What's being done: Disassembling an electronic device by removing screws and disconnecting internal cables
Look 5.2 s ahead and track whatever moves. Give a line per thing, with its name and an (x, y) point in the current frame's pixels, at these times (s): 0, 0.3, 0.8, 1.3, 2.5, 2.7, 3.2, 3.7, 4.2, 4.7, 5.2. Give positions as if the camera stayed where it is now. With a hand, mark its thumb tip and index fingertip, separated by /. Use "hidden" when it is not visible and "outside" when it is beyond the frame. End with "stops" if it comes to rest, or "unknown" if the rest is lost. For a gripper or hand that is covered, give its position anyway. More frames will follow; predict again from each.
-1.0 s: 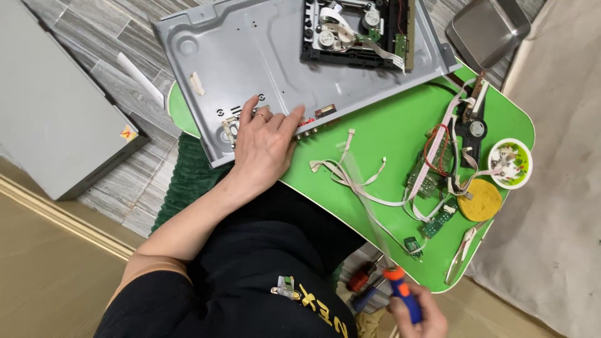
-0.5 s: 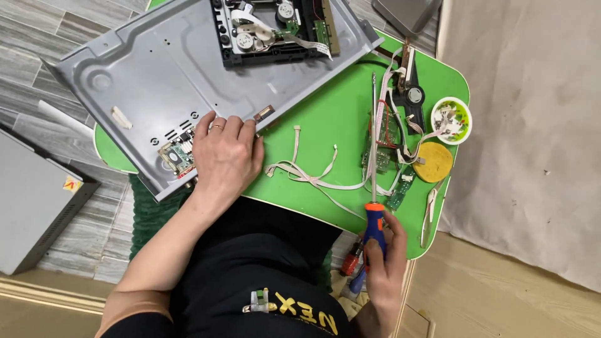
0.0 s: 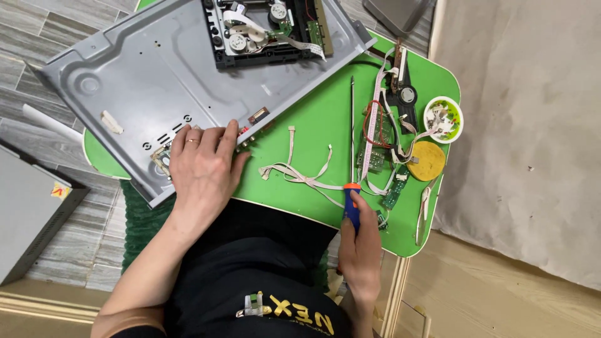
blue and orange screwdriver: (352, 182) (345, 168) (342, 164) stops
gray metal DVD player chassis: (197, 73) (195, 74) (199, 76) (198, 74) (199, 53) (200, 52) (199, 58) (200, 66) (200, 65) (199, 64) (209, 69)
left hand: (246, 151)/(232, 123) (244, 150)/(232, 125) (239, 154)/(232, 126) (231, 155)/(226, 126) (166, 161)/(161, 141) (160, 159)/(157, 139) (169, 167)/(172, 149) (184, 180)/(182, 163) (191, 182)/(181, 153) (136, 149)/(119, 122) (105, 123)/(49, 95)
right hand: (351, 220)/(352, 194) (331, 209)/(343, 185) (418, 207)/(423, 199) (431, 199)/(435, 192) (445, 207)/(443, 205) (444, 207)/(442, 202) (442, 207)/(443, 201) (438, 205)/(438, 202) (439, 203)/(438, 200) (443, 202)/(440, 201) (448, 202)/(441, 201)

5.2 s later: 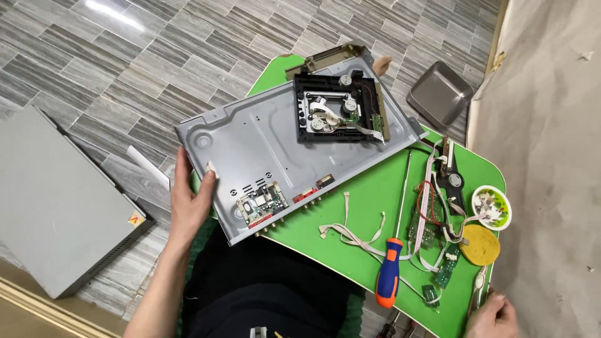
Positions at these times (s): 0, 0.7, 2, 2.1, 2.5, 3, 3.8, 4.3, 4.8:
left hand: (211, 173)/(178, 148) (204, 155)/(207, 150) (195, 147)/(169, 130) (195, 149)/(172, 132) (197, 149)/(174, 132) (196, 148)/(174, 128) (194, 148)/(180, 121) stops
right hand: (501, 295)/(491, 292) (508, 295)/(493, 287) (386, 170)/(404, 122) (363, 158)/(377, 96) (330, 149)/(326, 70) (318, 151)/(314, 82) (321, 155)/(313, 101) (327, 165)/(316, 106) (331, 167)/(317, 108)

